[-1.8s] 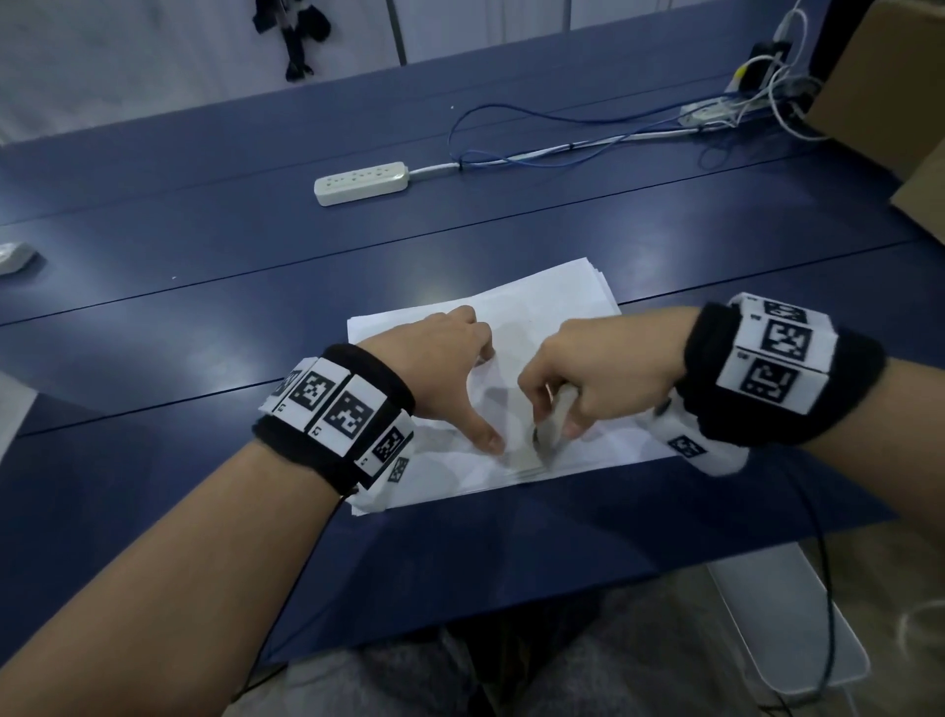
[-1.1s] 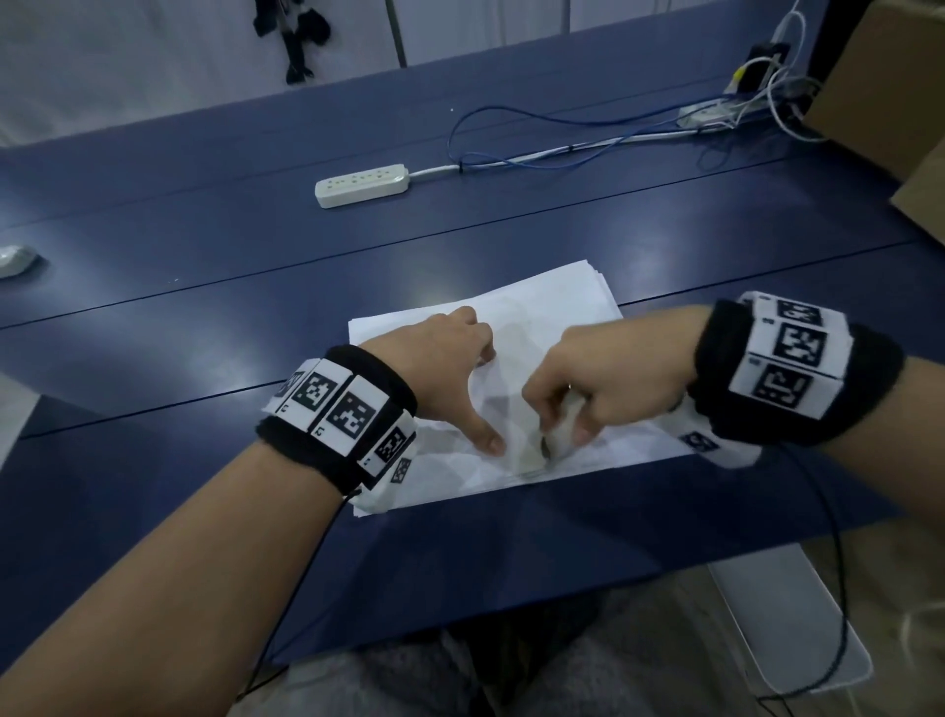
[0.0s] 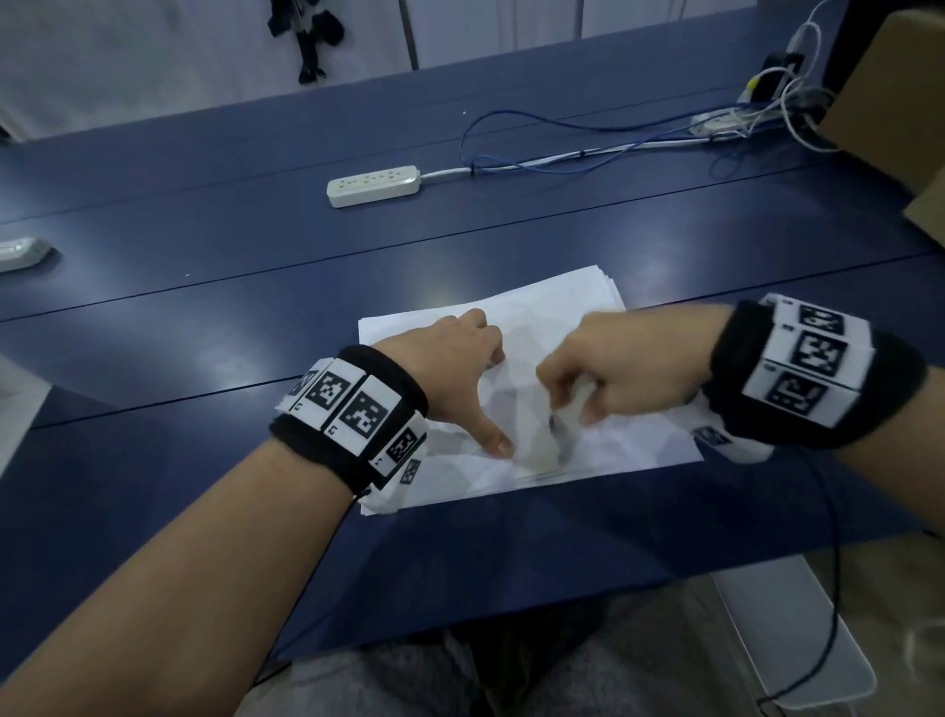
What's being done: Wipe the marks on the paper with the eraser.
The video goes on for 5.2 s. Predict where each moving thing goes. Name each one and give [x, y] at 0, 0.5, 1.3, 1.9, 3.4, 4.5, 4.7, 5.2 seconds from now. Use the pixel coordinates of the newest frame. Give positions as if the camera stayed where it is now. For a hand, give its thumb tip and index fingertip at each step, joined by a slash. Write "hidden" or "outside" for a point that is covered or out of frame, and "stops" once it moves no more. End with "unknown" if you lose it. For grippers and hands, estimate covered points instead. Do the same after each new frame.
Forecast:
white eraser: [571, 407] [575, 411] [579, 399] [573, 367] [571, 351] [598, 419] [578, 349] [593, 398]
left hand: [515, 456]/[497, 363] [513, 456]/[498, 364] [513, 455]/[500, 362] [526, 454]/[525, 353] [547, 457]/[515, 368] stops
right hand: [576, 417]/[566, 409] [575, 426]/[566, 415] [578, 409]/[566, 399] [578, 382]/[572, 376] [565, 366]/[566, 357] [605, 439]/[595, 432] [571, 359]/[571, 351] [598, 408]/[588, 403]

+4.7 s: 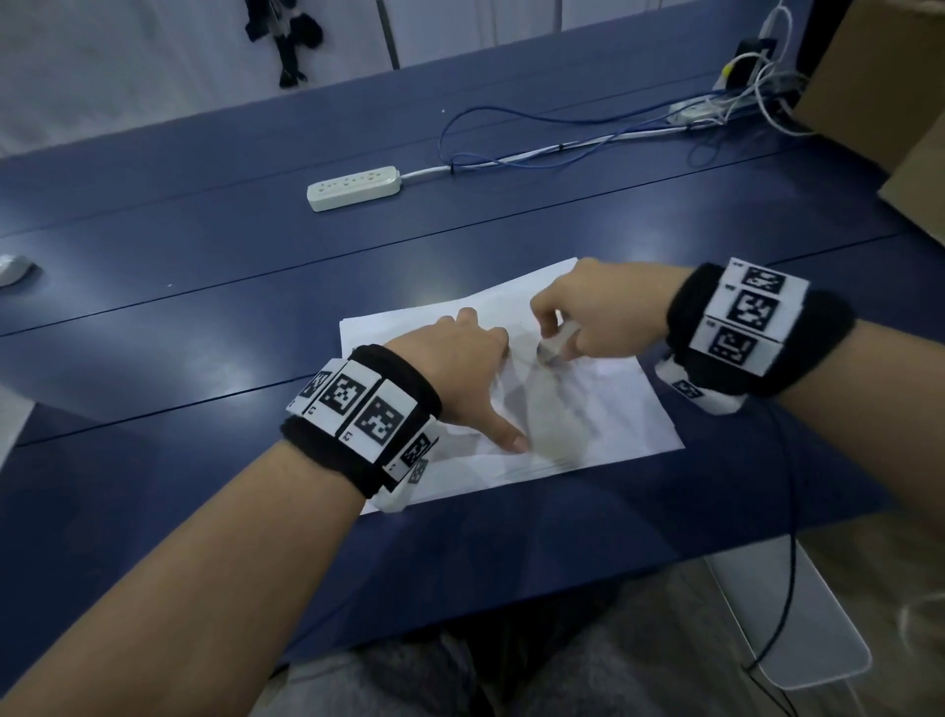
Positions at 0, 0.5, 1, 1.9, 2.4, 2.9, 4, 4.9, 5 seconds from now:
white eraser: [558, 343] [574, 391] [585, 408] [568, 365] [573, 353] [595, 390] [597, 410] [573, 348] [573, 343]
left hand: [531, 452]/[499, 364] [532, 453]/[495, 364] [531, 454]/[496, 365] [530, 452]/[498, 362] [530, 450]/[498, 363] [534, 452]/[497, 365] [562, 451]/[495, 368] stops
right hand: [551, 353]/[551, 345] [579, 400]/[569, 396] [596, 426]/[584, 419] [568, 380]/[565, 373] [570, 366]/[568, 361] [597, 409]/[590, 397] [608, 427]/[591, 416] [571, 366]/[569, 355] [568, 364]/[568, 352]

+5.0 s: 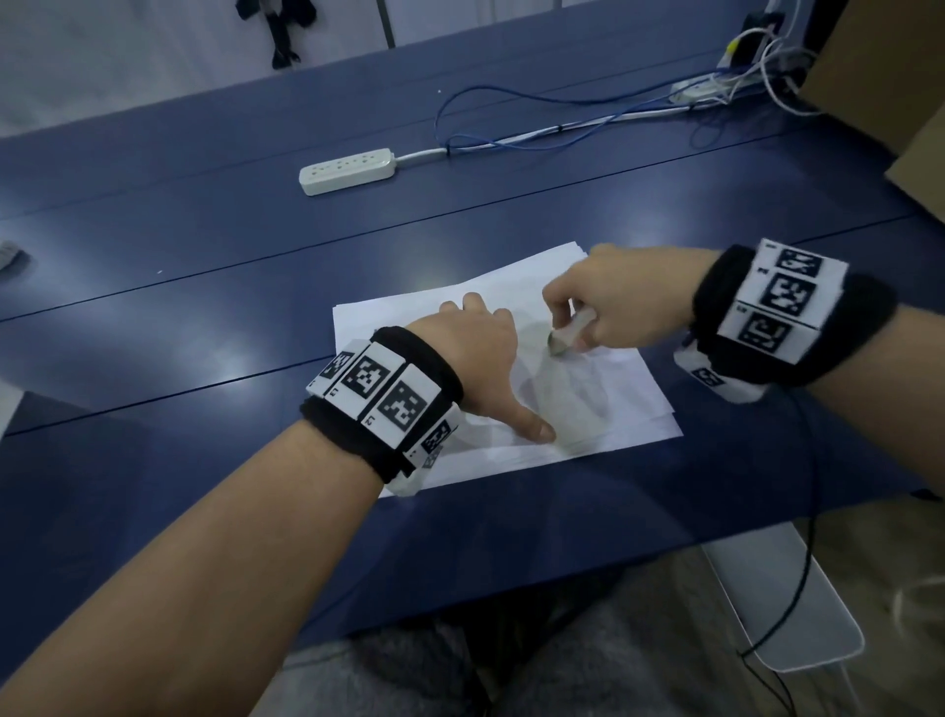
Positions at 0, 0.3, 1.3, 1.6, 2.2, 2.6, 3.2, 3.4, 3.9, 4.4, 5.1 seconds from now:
white eraser: [570, 330] [568, 333] [597, 370] [580, 322] [600, 388] [607, 387] [584, 323] [598, 376] [587, 321] [600, 356] [590, 324]
left hand: [558, 438]/[493, 352] [559, 440]/[492, 358] [555, 439]/[510, 350] [555, 439]/[510, 352] [557, 439]/[507, 354] [555, 440]/[506, 353] [556, 439]/[509, 352] [557, 439]/[509, 352] [559, 438]/[546, 340] stops
right hand: [565, 351]/[565, 339] [565, 346]/[564, 336] [604, 381]/[592, 372] [576, 332]/[579, 321] [610, 403]/[597, 395] [615, 404]/[603, 395] [580, 334]/[580, 325] [603, 392]/[593, 382] [578, 336]/[580, 328] [604, 373]/[598, 365] [581, 337]/[581, 326]

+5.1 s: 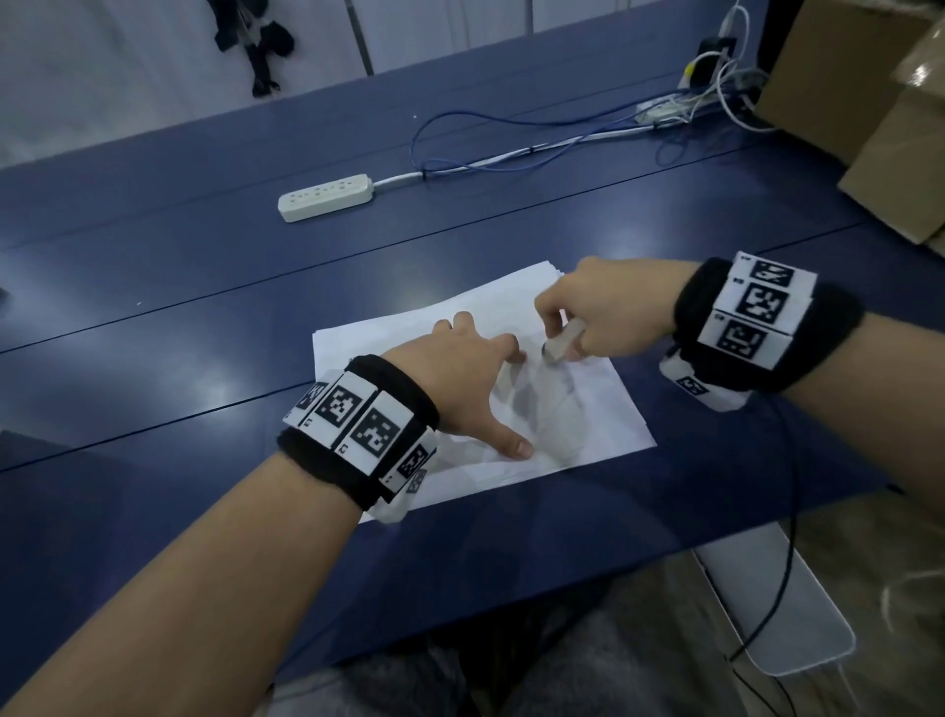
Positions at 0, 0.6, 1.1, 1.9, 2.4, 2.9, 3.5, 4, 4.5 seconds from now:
white eraser: [563, 340] [581, 392] [569, 343] [578, 343] [596, 398] [606, 396] [582, 354] [599, 397] [579, 370]
left hand: [537, 456]/[522, 358] [553, 441]/[514, 365] [555, 444]/[518, 360] [553, 444]/[519, 362] [555, 446]/[516, 362] [564, 445]/[518, 364] stops
right hand: [555, 354]/[555, 342] [584, 407]/[574, 399] [564, 364]/[563, 353] [566, 363]/[572, 348] [602, 411]/[588, 402] [609, 414]/[596, 404] [584, 373]/[577, 363] [610, 415]/[600, 405] [580, 386]/[573, 377]

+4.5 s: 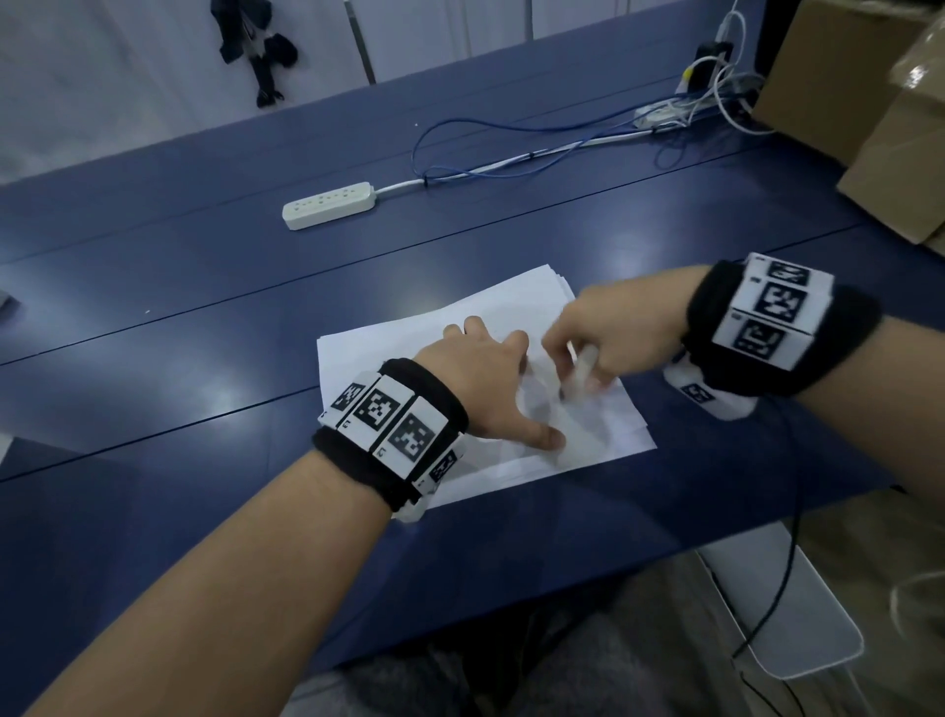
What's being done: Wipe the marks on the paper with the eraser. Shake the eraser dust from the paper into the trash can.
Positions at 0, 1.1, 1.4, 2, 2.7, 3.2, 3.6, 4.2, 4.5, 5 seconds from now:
white eraser: [579, 373] [584, 382] [599, 404] [665, 298] hidden hidden hidden [677, 312] stops
stack of white paper: [480, 395] [480, 395] [480, 395] [480, 395] [472, 393] [471, 402] [471, 428] [808, 669] [756, 579] [735, 585]
left hand: [566, 445]/[516, 366] [561, 455]/[515, 370] [562, 456]/[515, 368] [510, 402]/[453, 337] [419, 416]/[357, 399] [388, 400]/[355, 411] [344, 448]/[359, 437] [693, 661]/[696, 656] [687, 601]/[672, 584] [680, 576]/[667, 598]
right hand: [580, 389]/[573, 380] [584, 393]/[576, 384] [608, 419]/[595, 412] [664, 306]/[689, 295] [554, 337]/[568, 319] [564, 328]/[572, 325] [625, 388]/[645, 389] [931, 661]/[925, 649] [804, 590]/[803, 586] [768, 626]/[755, 624]

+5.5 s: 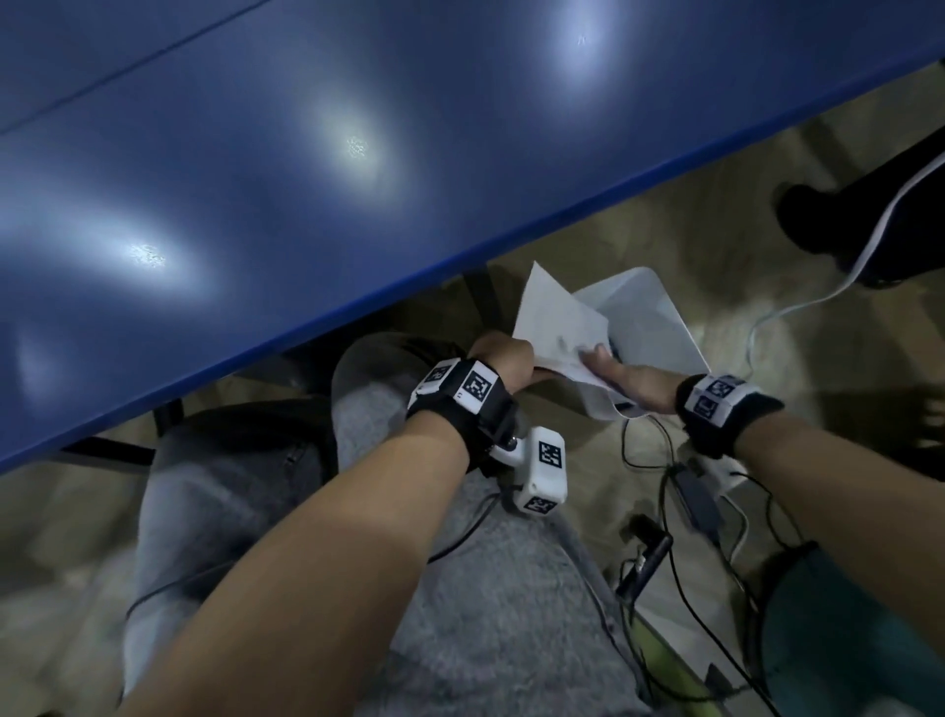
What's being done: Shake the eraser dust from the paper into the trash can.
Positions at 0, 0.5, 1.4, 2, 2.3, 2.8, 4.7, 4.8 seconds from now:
left hand: [548, 360]/[510, 366] [524, 351]/[519, 352] [503, 353]/[499, 350] [498, 352]/[493, 345] [512, 369]/[488, 354] [510, 353]/[505, 356] [479, 357]/[476, 345] [481, 352]/[481, 347]
right hand: [586, 353]/[583, 356] [563, 333]/[556, 323] [568, 306]/[558, 297] [582, 319]/[557, 313] [610, 377]/[611, 378] [550, 318]/[545, 311] [616, 346]/[619, 368] [608, 312]/[601, 311]

